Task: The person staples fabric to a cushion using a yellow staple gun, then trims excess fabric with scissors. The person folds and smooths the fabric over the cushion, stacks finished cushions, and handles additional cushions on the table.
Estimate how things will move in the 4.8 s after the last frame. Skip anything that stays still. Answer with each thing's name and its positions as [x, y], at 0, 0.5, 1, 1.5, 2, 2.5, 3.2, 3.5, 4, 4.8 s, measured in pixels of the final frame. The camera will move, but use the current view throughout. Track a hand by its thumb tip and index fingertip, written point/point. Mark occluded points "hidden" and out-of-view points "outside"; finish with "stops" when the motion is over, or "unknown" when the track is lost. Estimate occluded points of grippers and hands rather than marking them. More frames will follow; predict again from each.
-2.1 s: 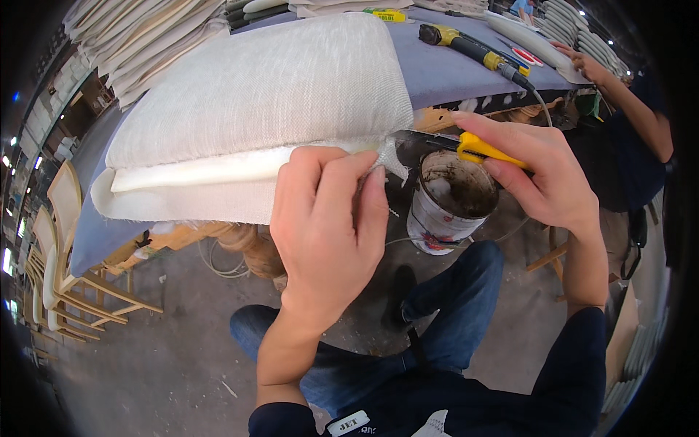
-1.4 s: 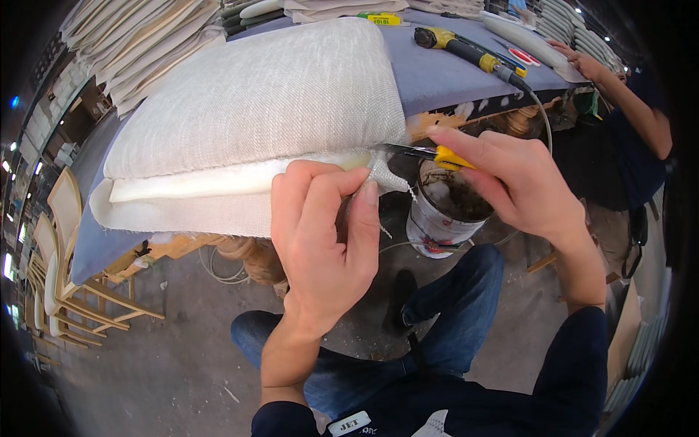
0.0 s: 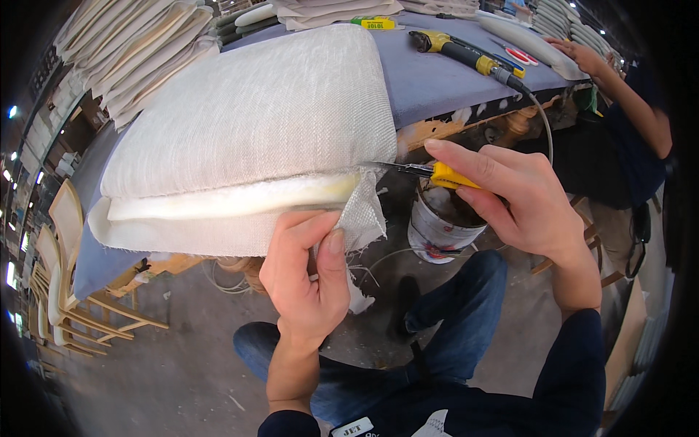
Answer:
yellow utility knife: [446, 175] [445, 176] [440, 177] [492, 150] [393, 15] [389, 25] [380, 33] [375, 37] [368, 43] [380, 51]
strip of light grey fabric: [356, 257] [361, 217] [356, 222] [314, 278] [272, 353] [271, 338] [337, 292] [324, 307] [447, 179] hidden
left hand: [337, 230]/[331, 215] [349, 230]/[342, 216] [338, 242]/[331, 229] [289, 287]/[286, 273] [267, 375]/[234, 353] [259, 353]/[246, 336] [319, 293]/[322, 279] [302, 291]/[320, 286] [429, 176]/[433, 175] [228, 306]/[228, 294]
right hand: [472, 192]/[433, 143] [474, 195]/[435, 145] [472, 196]/[427, 145] [506, 161]/[480, 89] [401, 23]/[393, 1] [391, 41]/[385, 20] [390, 40]/[384, 27] [371, 41]/[377, 37] [368, 45]/[374, 42] [376, 56]/[376, 39]

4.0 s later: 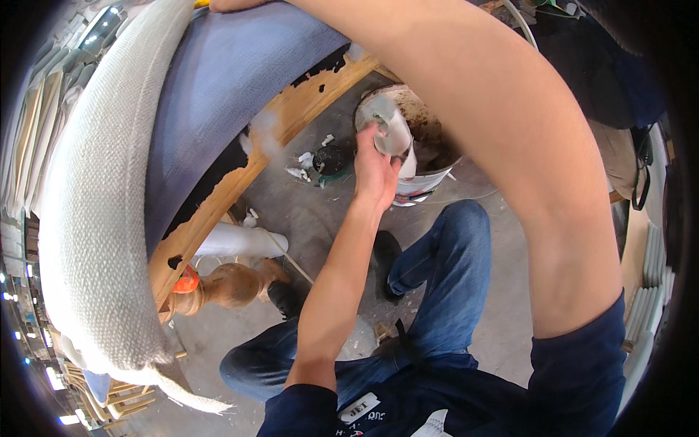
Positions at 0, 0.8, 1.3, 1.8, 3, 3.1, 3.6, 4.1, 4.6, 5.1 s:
light grey fabric-covered cushion: [100, 208] [100, 208] [100, 208] [100, 208] [100, 208] [100, 208] [99, 193] [95, 190] [108, 187] [80, 176]
yellow utility knife: [202, 3] [223, 5] [204, 9] [203, 8] outside stops
left hand: [360, 133]/[368, 124] [199, 362]/[193, 350] [49, 327]/[53, 316] [72, 309]/[68, 302] [109, 339]/[103, 329] [101, 324]/[101, 316] [76, 242]/[90, 249] [73, 240]/[87, 246] [72, 177]/[83, 186] [77, 182]/[90, 191]
right hand: [206, 4]/outside [223, 12]/outside [214, 13]/[200, 1] [217, 30]/[207, 2] [244, 86]/[230, 64] [257, 77]/[252, 65] [222, 114]/[281, 91] [220, 101]/[280, 84] outside [196, 21]/[241, 7]

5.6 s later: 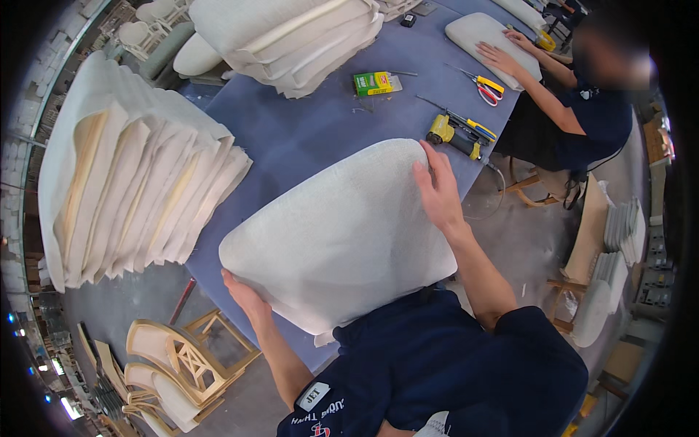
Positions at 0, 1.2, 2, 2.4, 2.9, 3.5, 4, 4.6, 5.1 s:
light grey fabric-covered cushion: [341, 235] [332, 248] [322, 241] [309, 259] [320, 250] [320, 244] [323, 251] [332, 277] [316, 299]
left hand: [221, 271]/[232, 259] [172, 296]/[177, 271] [184, 293]/[193, 263] [182, 298]/[197, 268] [180, 289]/[188, 261] [222, 277]/[220, 263] [191, 298]/[201, 271] [183, 313]/[198, 286] [210, 360]/[219, 329]
right hand: [414, 165]/[421, 144] [455, 188]/[417, 180] [459, 191]/[437, 178] [546, 177]/[500, 121] [462, 171]/[415, 164] [441, 182]/[408, 185] [446, 190]/[424, 186] [454, 229]/[405, 203] [512, 246]/[434, 233]

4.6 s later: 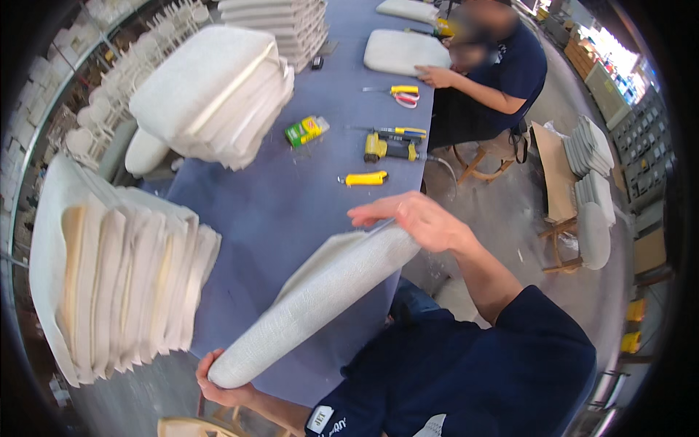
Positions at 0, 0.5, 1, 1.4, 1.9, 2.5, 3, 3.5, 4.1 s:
light grey fabric-covered cushion: [319, 297] [316, 323] [318, 326] [331, 305] [292, 286] [295, 287] [299, 278] [295, 270] [310, 281]
left hand: [199, 384]/[206, 356] [239, 421]/[237, 388] [243, 425]/[240, 392] [211, 397]/[210, 368] [179, 360]/[186, 335] [229, 339]/[222, 328] [243, 327]/[238, 314] [247, 349]/[259, 339] [301, 360]/[326, 355]
right hand: [400, 207]/[356, 210] [462, 200]/[397, 229] [436, 206]/[390, 239] [384, 219]/[367, 236] [358, 200]/[342, 182] [365, 192]/[355, 198] [392, 203]/[373, 201] [334, 204]/[332, 187] [388, 304]/[387, 306]

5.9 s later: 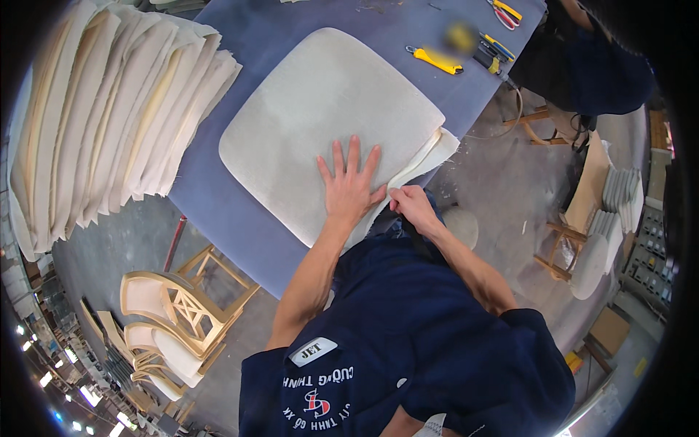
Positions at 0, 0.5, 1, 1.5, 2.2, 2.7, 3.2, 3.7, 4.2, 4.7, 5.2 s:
light grey fabric-covered cushion: [333, 137] [329, 130] [332, 129] [292, 77] [292, 57] [338, 114] [340, 112] [340, 113] [338, 116] [333, 114] [336, 106]
left hand: [382, 187]/[376, 147] [382, 179]/[370, 167] [383, 175]/[376, 177] [270, 73]/[263, 91] [280, 43]/[269, 63] [390, 132]/[377, 132] [391, 145]/[383, 145] [392, 146]/[384, 146] [392, 147]/[384, 147] [387, 145]/[380, 145] [387, 153]/[379, 155]
right hand: [390, 189]/[391, 207] [381, 171]/[387, 184] [403, 174]/[394, 190] [356, 142]/[336, 158] [339, 86]/[313, 92] [411, 119]/[384, 108] [410, 151]/[398, 151] [400, 157]/[395, 159] [396, 153]/[393, 164] [398, 160]/[395, 170] [452, 94]/[443, 97]

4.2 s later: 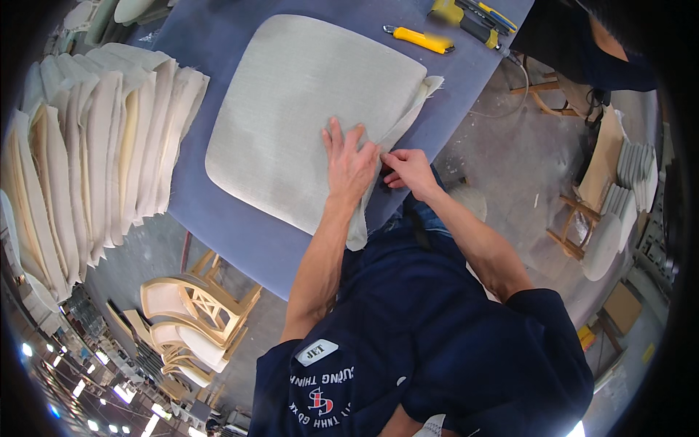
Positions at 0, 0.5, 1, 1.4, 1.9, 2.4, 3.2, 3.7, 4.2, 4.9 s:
light grey fabric-covered cushion: [315, 122] [308, 122] [311, 111] [305, 116] [308, 123] [299, 75] hidden hidden hidden hidden
left hand: [376, 149]/[368, 150] [371, 147]/[363, 148] [372, 155]/[363, 159] [289, 195]/[268, 201] [269, 214]/[276, 215] [261, 197]/[266, 189] unknown
right hand: [382, 153]/[381, 163] [386, 160]/[384, 169] [444, 80]/[434, 82] [374, 67]/[368, 50] [360, 44]/[363, 52] [407, 8]/outside unknown

